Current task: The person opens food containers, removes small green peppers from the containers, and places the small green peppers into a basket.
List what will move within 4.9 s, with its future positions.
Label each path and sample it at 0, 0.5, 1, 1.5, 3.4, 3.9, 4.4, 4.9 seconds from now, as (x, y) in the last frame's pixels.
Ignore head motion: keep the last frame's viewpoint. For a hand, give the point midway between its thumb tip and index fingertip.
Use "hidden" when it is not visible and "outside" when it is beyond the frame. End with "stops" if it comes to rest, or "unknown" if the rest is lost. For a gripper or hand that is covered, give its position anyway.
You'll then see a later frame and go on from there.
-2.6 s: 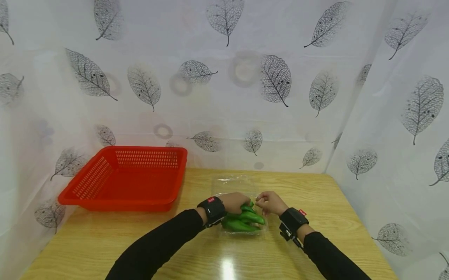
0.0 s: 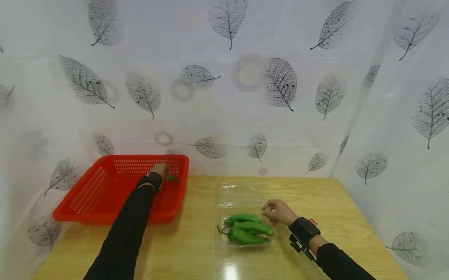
thin dark green pepper: (170, 178) (171, 182) (171, 182) (170, 181) (165, 189) stops
left hand: (169, 179) (167, 183) (168, 183) (168, 182) (184, 176) (218, 197) (234, 212) (243, 219)

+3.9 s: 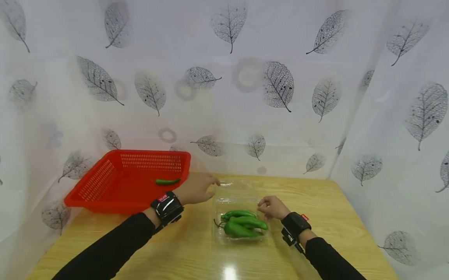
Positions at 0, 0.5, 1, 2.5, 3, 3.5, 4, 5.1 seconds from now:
small curved green pepper: (242, 213) (242, 213) (242, 213) (251, 216) (252, 214) (251, 214) (251, 213) (250, 209)
left hand: (217, 190) (231, 206) (240, 213) (247, 215) (249, 215) (248, 217) (250, 216) (251, 212)

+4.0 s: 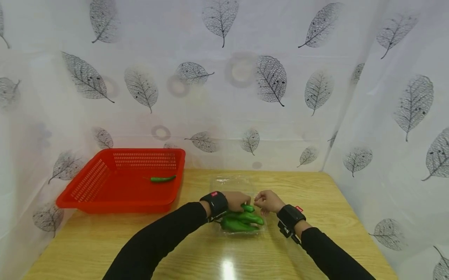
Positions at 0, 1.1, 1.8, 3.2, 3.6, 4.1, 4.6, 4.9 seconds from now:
small curved green pepper: (247, 208) (246, 204) (218, 180) (165, 163) (169, 167) (168, 171) stops
left hand: (246, 210) (247, 207) (220, 184) (164, 166) (167, 171) (166, 174) stops

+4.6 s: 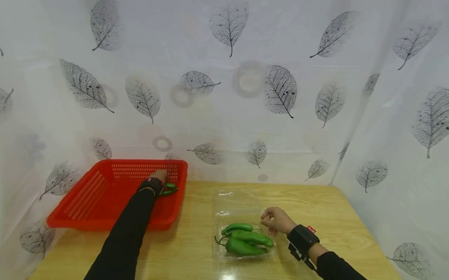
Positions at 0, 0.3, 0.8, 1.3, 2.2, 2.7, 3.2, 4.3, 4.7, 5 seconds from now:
left hand: (167, 187) (166, 188) (167, 185) (173, 177) (240, 221) (249, 235) (253, 238) stops

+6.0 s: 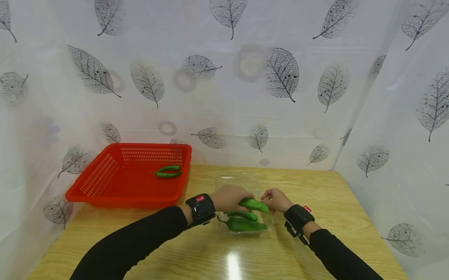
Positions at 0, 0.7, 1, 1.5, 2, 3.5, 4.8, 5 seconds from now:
long light green pepper: (251, 204) (222, 180) (194, 162) (167, 163) (170, 172) (168, 180) (163, 182) (163, 182)
left hand: (250, 211) (221, 186) (194, 169) (166, 169) (165, 177) (166, 186) (182, 164) (199, 169)

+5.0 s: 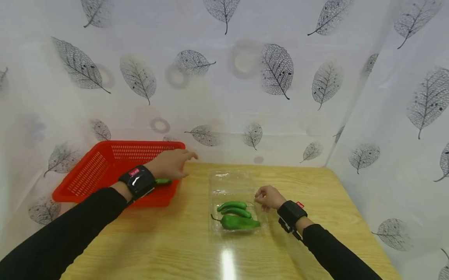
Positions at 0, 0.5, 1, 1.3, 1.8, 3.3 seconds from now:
large thick green pepper: (238, 222) (238, 222) (238, 222) (243, 223) (245, 222) (228, 188)
left hand: (192, 167) (230, 209) (238, 221) (241, 222) (244, 224) (226, 192)

